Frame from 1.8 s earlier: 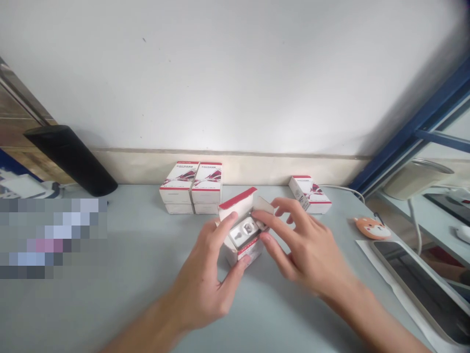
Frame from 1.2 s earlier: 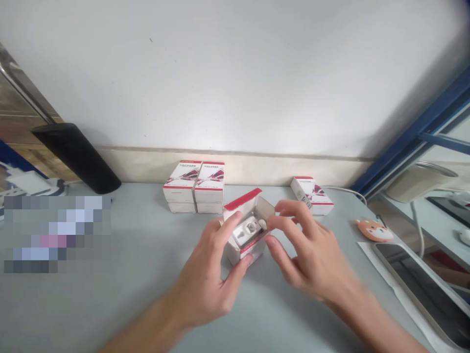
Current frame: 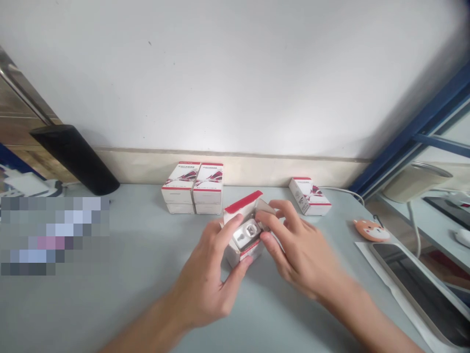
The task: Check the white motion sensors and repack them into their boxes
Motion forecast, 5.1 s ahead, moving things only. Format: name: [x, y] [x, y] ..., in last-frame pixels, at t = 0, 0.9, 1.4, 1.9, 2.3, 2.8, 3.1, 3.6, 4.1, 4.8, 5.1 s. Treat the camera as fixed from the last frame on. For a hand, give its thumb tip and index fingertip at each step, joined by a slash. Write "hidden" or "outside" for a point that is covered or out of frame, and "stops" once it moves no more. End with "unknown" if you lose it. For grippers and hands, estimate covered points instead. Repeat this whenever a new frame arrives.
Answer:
red and white sensor box: [244, 235] [244, 234] [247, 243] [247, 245] [236, 234] [199, 171] [181, 166] [178, 170] stops
red and white sensor box: [310, 196] [310, 196] [310, 196] [310, 196] [310, 196] [310, 196] [310, 196] [310, 196] [300, 188] [248, 229] [249, 230]
left hand: [241, 259]/[239, 216] [236, 258]/[222, 220] [234, 251]/[247, 227] [232, 249]/[230, 217] [219, 231]/[215, 215] [176, 193]/[158, 179] [179, 197]/[176, 188] [179, 196]/[162, 178] [214, 220]/[205, 199] [245, 211]/[238, 193] [251, 245]/[242, 205]
right hand: [264, 235]/[256, 221] [265, 214]/[266, 202] [259, 237]/[259, 234] [264, 230]/[265, 230] [245, 260]/[240, 218] [201, 209]/[203, 181] [160, 189]/[156, 173] [236, 189]/[228, 171] [299, 196]/[305, 186] [265, 230]/[249, 213] [257, 238]/[255, 218]

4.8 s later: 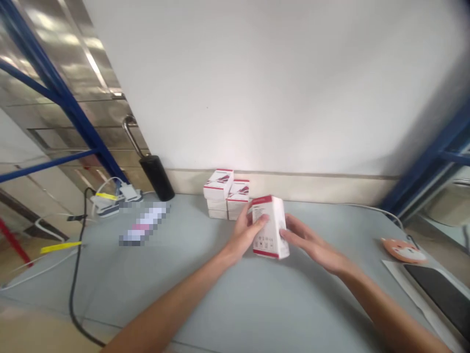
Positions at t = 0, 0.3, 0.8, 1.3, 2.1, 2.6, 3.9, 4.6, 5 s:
red and white sensor box: [269, 227] [269, 228] [289, 256] [269, 233] [271, 232] [268, 231] [272, 229] [276, 232] [281, 230]
white motion sensor: hidden hidden hidden hidden [270, 231] [269, 229] [272, 227] [281, 230] [287, 231]
clear plastic bag: hidden hidden hidden hidden [270, 231] [269, 229] [272, 227] [282, 229] [289, 230]
white mounting bracket base: hidden hidden hidden [279, 228] [302, 219] hidden hidden hidden hidden
small white swivel joint: hidden hidden hidden hidden [283, 236] [284, 231] [315, 213] hidden hidden
left hand: [267, 214]/[262, 201] [272, 240]/[265, 209] [270, 261]/[292, 259] [271, 245]/[278, 231] [271, 244]/[268, 235] [273, 243]/[269, 231] [270, 240]/[263, 236] [276, 246]/[283, 240] [275, 245]/[278, 223]
right hand: [282, 228]/[270, 217] [276, 234]/[274, 220] [282, 217]/[276, 217] [294, 229]/[288, 225] [297, 216]/[296, 217] [293, 234]/[284, 232] [306, 206]/[300, 207] [292, 224]/[289, 222] [295, 221]/[291, 225]

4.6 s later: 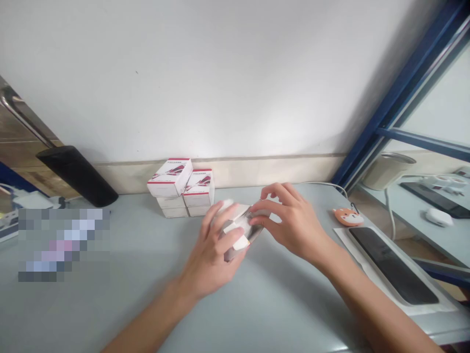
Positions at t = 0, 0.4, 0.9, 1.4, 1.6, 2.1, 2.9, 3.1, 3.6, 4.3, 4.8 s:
red and white sensor box: [239, 227] [245, 223] [258, 184] [246, 186] stops
white motion sensor: [243, 225] [250, 224] [300, 169] [261, 197] [235, 226] [253, 219] [237, 228] [238, 229] [241, 231] [242, 242] [245, 247]
clear plastic bag: [245, 223] [251, 222] [304, 169] [264, 195] [238, 222] [262, 212] [271, 198] [276, 200] stops
left hand: [240, 242]/[244, 236] [240, 240]/[239, 218] [250, 191]/[266, 167] [254, 205]/[256, 196] [226, 218]/[243, 219] [230, 222]/[248, 224] [227, 219]/[246, 219] [228, 219]/[248, 220] [231, 224]/[250, 217] [239, 238]/[245, 222] [240, 241]/[249, 227]
right hand: [254, 216]/[252, 213] [258, 211]/[255, 217] [326, 170]/[331, 173] [282, 186]/[279, 185] [254, 205]/[255, 210] [276, 192]/[281, 192] [283, 190]/[281, 187] [278, 190]/[275, 176] [253, 206]/[253, 223] [254, 213]/[250, 227] [284, 185]/[283, 200]

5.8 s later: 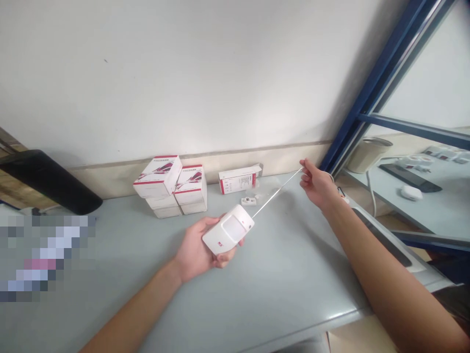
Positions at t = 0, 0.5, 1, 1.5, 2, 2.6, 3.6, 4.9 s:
white motion sensor: [228, 230] [235, 238] [229, 235] [226, 233] [222, 227] [223, 228] [217, 222] [223, 230]
clear plastic bag: [269, 189] [269, 189] [269, 189] [269, 189] [269, 189] [250, 196] [241, 192] [241, 192]
left hand: [222, 219]/[238, 228] [226, 230]/[245, 224] [221, 227]/[237, 223] [218, 226]/[234, 221] [215, 220]/[231, 218] [215, 220]/[232, 217] [211, 216]/[225, 206] [227, 219]/[228, 217]
right hand: [303, 157]/[302, 162] [305, 157]/[309, 165] [272, 176]/[275, 185] [252, 195]/[257, 204] [252, 200]/[248, 192] [257, 196]/[254, 197] [245, 216]/[243, 213] [239, 223]/[235, 226]

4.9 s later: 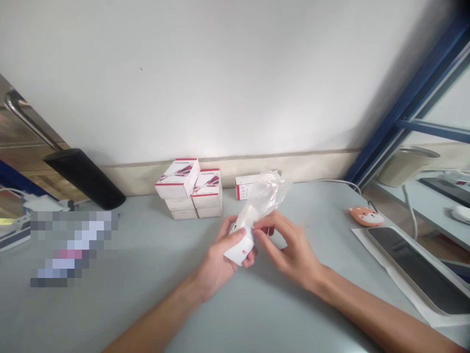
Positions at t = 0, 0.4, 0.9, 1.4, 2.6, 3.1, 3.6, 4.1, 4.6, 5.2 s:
white motion sensor: [242, 238] [245, 227] [249, 218] [248, 220] [242, 218] [248, 216] [250, 228] [265, 203] [272, 186] [286, 179]
clear plastic bag: [263, 199] [249, 193] [249, 198] [249, 212] [240, 216] [250, 215] [255, 229] [278, 204] [285, 186] [297, 177]
left hand: [247, 228]/[247, 225] [245, 224]/[242, 212] [246, 226]/[243, 206] [249, 236]/[244, 209] [238, 217]/[239, 203] [242, 233]/[245, 207] [236, 214]/[241, 239] [266, 217]/[259, 191] [266, 166]/[254, 169] [293, 144]/[287, 162]
right hand: [259, 233]/[255, 235] [261, 217]/[252, 213] [256, 227]/[253, 217] [256, 234]/[259, 230] [259, 221]/[258, 211] [270, 213]/[280, 216] [272, 211]/[273, 218] [274, 210]/[274, 219] [294, 188]/[292, 201] [294, 190]/[291, 164]

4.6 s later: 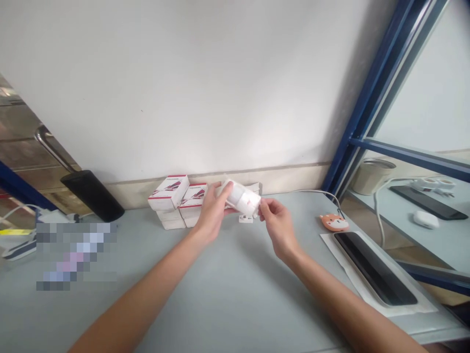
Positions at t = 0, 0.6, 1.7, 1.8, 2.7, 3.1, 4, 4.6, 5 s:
red and white sensor box: [248, 191] [239, 198] [231, 241] [239, 239] [232, 230] [226, 230] [225, 236] [229, 248] [229, 243]
white motion sensor: [242, 198] [255, 192] [215, 222] [215, 235] [210, 233] hidden hidden hidden hidden
clear plastic bag: [242, 198] [256, 192] [215, 219] [215, 235] [210, 233] hidden hidden hidden hidden
white mounting bracket base: [245, 219] [245, 219] hidden hidden [232, 205] [186, 238] [203, 226] [204, 235] [202, 230]
small white swivel joint: [254, 215] [254, 215] hidden hidden hidden hidden [230, 221] [230, 227] [231, 232]
left hand: [234, 183]/[229, 184] [259, 163]/[259, 177] [212, 240]/[202, 206] [213, 248]/[207, 221] [213, 247]/[196, 234] [208, 248]/[194, 234] [215, 245]/[196, 221] [221, 254]/[206, 231] [220, 252]/[203, 231]
right hand: [259, 200]/[259, 211] [258, 201]/[260, 179] [231, 243]/[225, 235] [237, 242]/[230, 227] [245, 214]/[239, 207] [213, 229]/[204, 238] [252, 208]/[252, 206] [232, 237]/[210, 227] [238, 234]/[211, 224]

